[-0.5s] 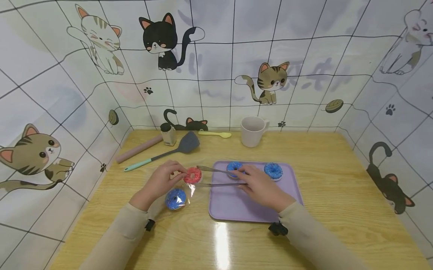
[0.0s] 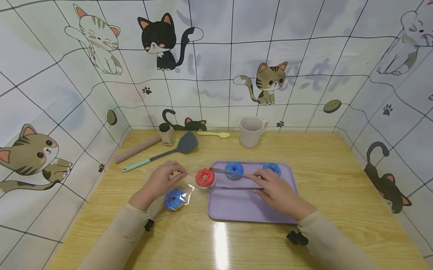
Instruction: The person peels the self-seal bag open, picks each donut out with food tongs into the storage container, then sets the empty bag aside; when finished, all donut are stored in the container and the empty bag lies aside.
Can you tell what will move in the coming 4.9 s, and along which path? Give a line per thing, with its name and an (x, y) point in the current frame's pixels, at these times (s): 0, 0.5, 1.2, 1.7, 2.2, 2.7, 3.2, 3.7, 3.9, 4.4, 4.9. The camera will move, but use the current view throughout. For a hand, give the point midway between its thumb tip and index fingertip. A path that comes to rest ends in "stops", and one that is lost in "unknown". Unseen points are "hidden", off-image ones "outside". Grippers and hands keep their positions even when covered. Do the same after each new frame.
metal food tongs: (241, 181) (266, 190) (300, 197) (315, 197) (316, 200) (302, 191) (269, 183) (241, 176) (233, 177) (219, 182) (215, 186)
red sprinkled donut: (205, 178) (226, 186) (258, 192) (275, 195) stops
right hand: (252, 184) (277, 192) (314, 199) (331, 200) (332, 201) (313, 195) (280, 186) (251, 179) (243, 179) (231, 183) (230, 185)

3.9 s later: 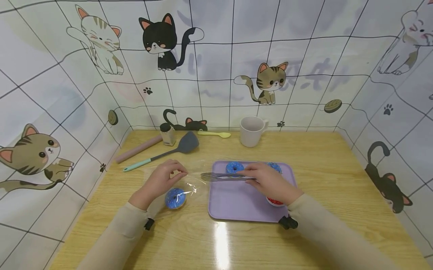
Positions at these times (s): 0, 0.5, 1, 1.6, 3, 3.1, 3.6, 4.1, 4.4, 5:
metal food tongs: (233, 177) (220, 182) (216, 186) (213, 187) (209, 188) (209, 188) (214, 187) (229, 189) (239, 190) (262, 193)
blue sprinkled donut: (176, 198) (176, 198) (176, 198) (176, 198) (174, 197) (175, 197) (180, 192) (193, 192) (202, 190) (224, 189)
right hand: (244, 179) (231, 182) (230, 185) (224, 185) (221, 187) (222, 187) (227, 187) (241, 188) (253, 190) (277, 195)

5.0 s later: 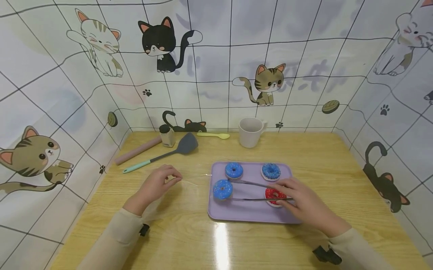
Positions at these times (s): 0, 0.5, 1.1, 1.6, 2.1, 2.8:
metal food tongs: (260, 193) (270, 196) (272, 199) (283, 194) (309, 179) (333, 178)
blue sprinkled donut: (223, 190) (230, 191) stops
left hand: (184, 179) (182, 180) (181, 181) (179, 183) stops
right hand: (275, 195) (283, 199) (284, 202) (293, 199) (321, 189) (346, 184)

